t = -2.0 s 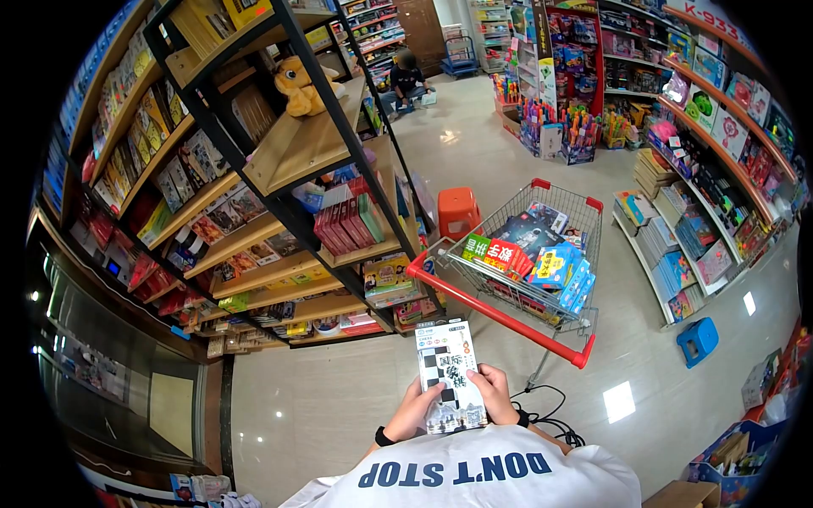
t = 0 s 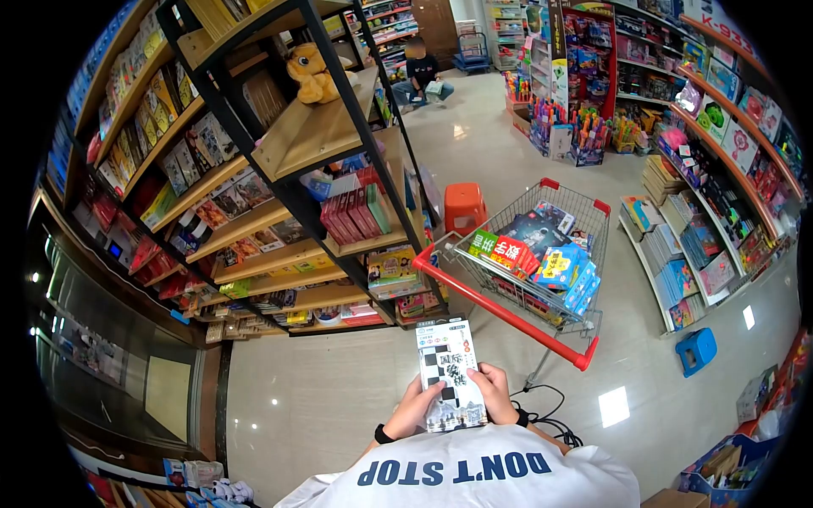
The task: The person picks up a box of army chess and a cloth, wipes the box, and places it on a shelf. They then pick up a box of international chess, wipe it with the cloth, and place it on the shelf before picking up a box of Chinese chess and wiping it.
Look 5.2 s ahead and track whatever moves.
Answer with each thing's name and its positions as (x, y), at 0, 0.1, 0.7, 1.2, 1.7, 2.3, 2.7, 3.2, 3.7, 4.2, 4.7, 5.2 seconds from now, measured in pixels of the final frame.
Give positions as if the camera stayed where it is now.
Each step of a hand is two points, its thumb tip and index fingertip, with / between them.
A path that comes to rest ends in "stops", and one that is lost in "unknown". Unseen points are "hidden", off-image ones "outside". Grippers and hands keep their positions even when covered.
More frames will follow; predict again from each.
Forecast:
white international chess box: (450, 375) (450, 374) (452, 369) (449, 369) (409, 352) (325, 346) (266, 347) (213, 345) (204, 306) (203, 217) (196, 184) (193, 156)
purple cloth: hidden hidden hidden hidden (372, 394) (320, 389) (289, 395) (219, 399) (214, 349) (199, 264) (192, 224) (186, 223)
left hand: (443, 382)/(444, 373) (444, 381)/(444, 371) (444, 377)/(445, 368) (442, 378)/(443, 366) (398, 386)/(400, 378) (335, 380)/(343, 384) (277, 375)/(290, 370) (212, 385)/(223, 374) (209, 338)/(212, 334) (201, 261)/(197, 251) (194, 221)/(192, 208) (183, 225)/(188, 205)

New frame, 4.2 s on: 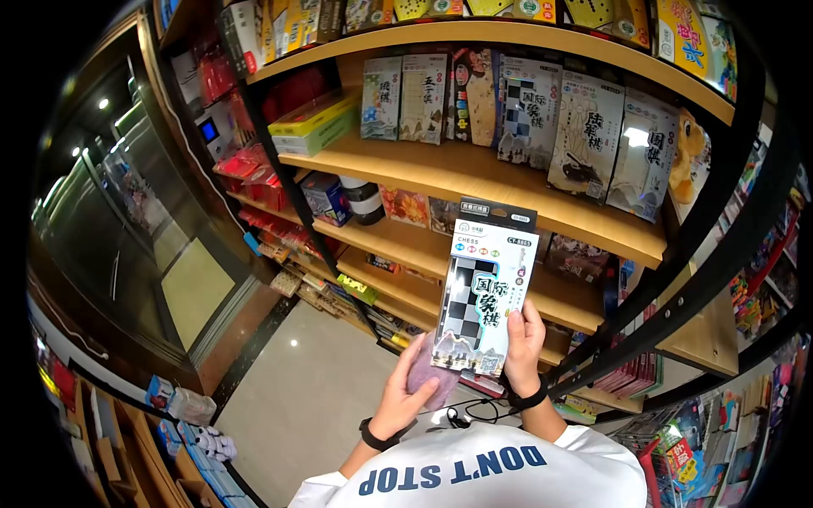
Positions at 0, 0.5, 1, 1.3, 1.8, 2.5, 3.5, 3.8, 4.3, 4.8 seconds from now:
white international chess box: (484, 290) (498, 197) (496, 119) (512, 114) (524, 116) (524, 116) (524, 116) (524, 116) hidden hidden
purple cloth: (428, 378) (435, 271) (422, 259) (433, 231) (465, 210) (500, 195) (424, 276) (446, 379) outside hidden
left hand: (438, 379)/(426, 339) (440, 267)/(445, 230) (407, 256)/(430, 210) (419, 228)/(434, 182) (439, 175)/(462, 156) (475, 141)/(489, 146) (395, 238)/(422, 240) (435, 344)/(468, 353) outside outside
right hand: (514, 313)/(502, 299) (514, 220)/(516, 212) (514, 121)/(528, 126) (529, 120)/(545, 126) (577, 158)/(593, 156) (552, 193)/(567, 188) (549, 198)/(560, 194) (496, 375)/(499, 360) outside unknown

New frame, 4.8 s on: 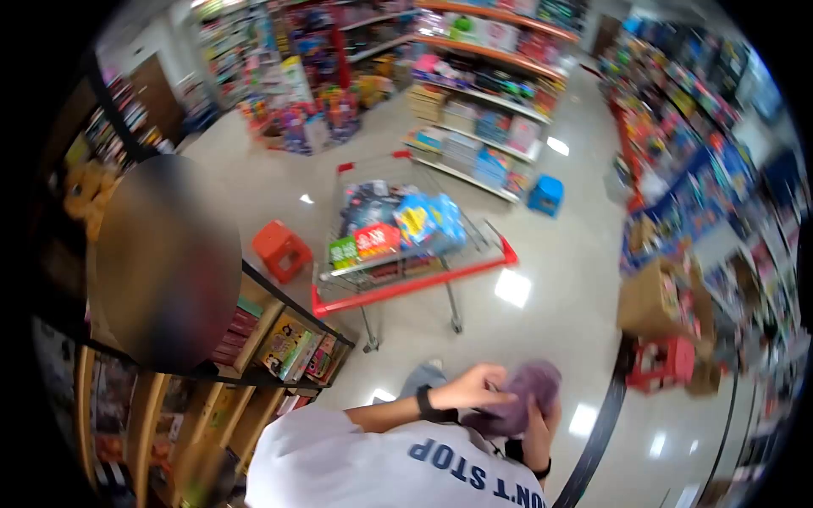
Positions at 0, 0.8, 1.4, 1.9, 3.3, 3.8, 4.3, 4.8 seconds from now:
purple cloth: (521, 399) (588, 202) (547, 157) (473, 113) (389, 146) (400, 185) (405, 187) (396, 155)
blue-backed Chinese chess box: hidden (404, 195) (404, 195) (404, 195) (405, 199) (413, 221) (418, 221) (397, 195)
left hand: (512, 396)/(507, 391) (498, 251)/(494, 265) (495, 250)/(494, 253) (491, 251)/(484, 250) (393, 181)/(394, 183) (405, 198)/(407, 213) (407, 198)/(412, 207) (395, 154)/(399, 164)
right hand: (532, 396)/(540, 378) (604, 187)/(601, 184) (547, 150)/(546, 149) (476, 114)/(472, 112) (375, 145)/(375, 150) (398, 180)/(398, 182) (397, 187)/(398, 190) (392, 152)/(394, 155)

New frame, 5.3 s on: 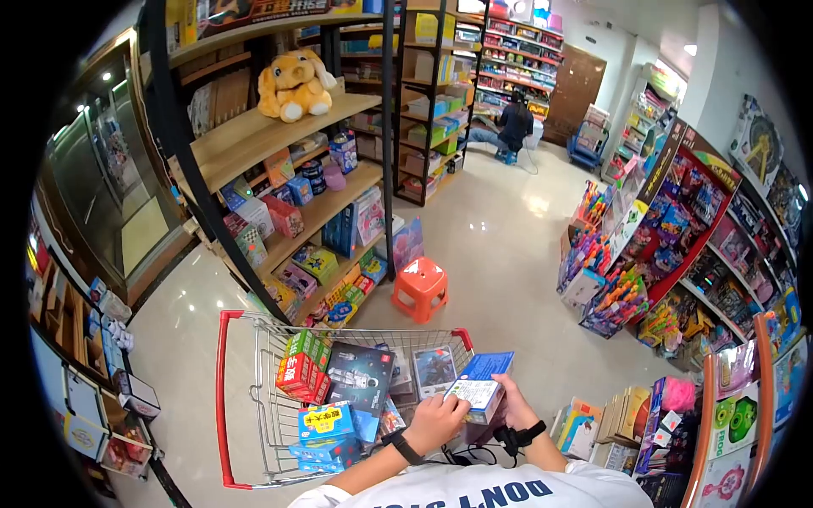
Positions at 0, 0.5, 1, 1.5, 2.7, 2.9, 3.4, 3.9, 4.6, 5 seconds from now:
purple cloth: (483, 425) (499, 410) (516, 394) (527, 403) hidden hidden hidden (543, 390) (565, 341) (583, 328)
blue-backed Chinese chess box: (480, 385) (526, 342) (548, 351) (573, 367) (576, 401) (506, 381) (444, 391) (453, 365) (512, 359) (516, 377)
left hand: (459, 418)/(461, 407) outside outside (402, 484)/(410, 479) (481, 401)/(487, 379) (457, 401)/(457, 373) (426, 425)/(437, 409) (474, 396)/(476, 387) (544, 389)/(539, 380) (557, 398)/(554, 387)
right hand: (496, 374)/(481, 379) (548, 346)/(527, 338) (571, 352)/(551, 344) (598, 370)/(581, 360) (604, 409)/(597, 401) (549, 396)/(536, 387) (478, 400)/(457, 394) (567, 367)/(568, 354) (551, 390)/(553, 356) (585, 341)/(577, 313)

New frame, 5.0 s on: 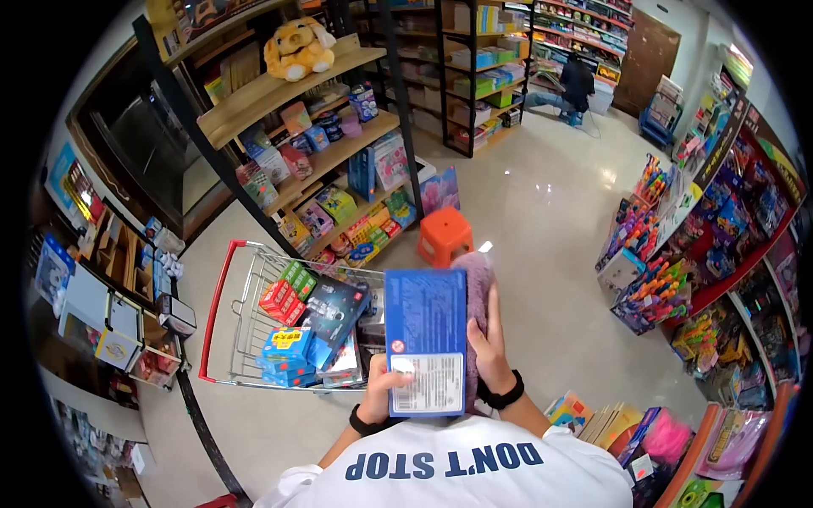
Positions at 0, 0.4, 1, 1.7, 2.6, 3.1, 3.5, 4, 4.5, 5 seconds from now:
purple cloth: (476, 305) (489, 355) (488, 316) (487, 330) (445, 366) (397, 352) (328, 383) (198, 467) (167, 482) (129, 430)
blue-backed Chinese chess box: (427, 342) (443, 330) (458, 358) (436, 342) (395, 346) (368, 351) (310, 394) (213, 482) (190, 500) (139, 446)
left hand: (405, 376)/(418, 364) (426, 360)/(431, 346) (472, 398)/(462, 352) (394, 349)/(424, 335) (393, 358)/(372, 335) (379, 367)/(338, 354) (320, 417)/(305, 380) (223, 501)/(212, 471) outside/(194, 493) (138, 452)/(143, 443)
right hand: (464, 322)/(480, 283) (468, 358)/(482, 321) (473, 331)/(478, 304) (490, 348)/(473, 334) (460, 370)/(433, 362) (401, 381)/(392, 376) (337, 407)/(328, 397) (204, 483)/(203, 469) (171, 492)/(169, 481) (132, 438)/(134, 433)

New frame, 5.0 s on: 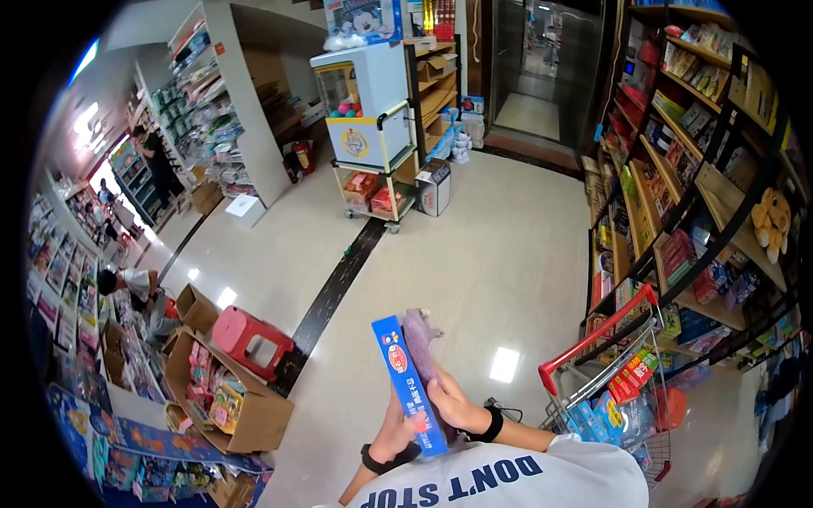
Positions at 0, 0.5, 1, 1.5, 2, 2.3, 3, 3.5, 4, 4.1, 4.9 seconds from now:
purple cloth: (422, 351) (439, 257) (437, 188) (541, 174) (604, 181) (636, 169) (624, 145) (652, 153) (641, 154) (634, 150) (621, 177)
blue-backed Chinese chess box: (409, 386) (422, 289) (426, 210) (529, 184) (594, 181) (611, 168) (610, 152) (633, 144) (629, 156) (627, 155) (626, 146)
left hand: (422, 415)/(408, 375) (422, 303)/(424, 289) (417, 213)/(436, 222) (523, 180)/(532, 193) (590, 176)/(594, 187) (603, 160)/(613, 170) (601, 142)/(611, 162) (622, 131)/(631, 143) (626, 148)/(634, 160) (625, 147)/(632, 164) (619, 141)/(630, 155)
right hand: (427, 381)/(413, 353) (438, 275)/(434, 261) (428, 204)/(435, 193) (539, 178)/(544, 177) (596, 180)/(594, 183) (624, 165)/(620, 171) (618, 142)/(627, 147) (648, 153)/(647, 154) (632, 148)/(635, 158) (625, 146)/(631, 152) (631, 177)/(622, 175)

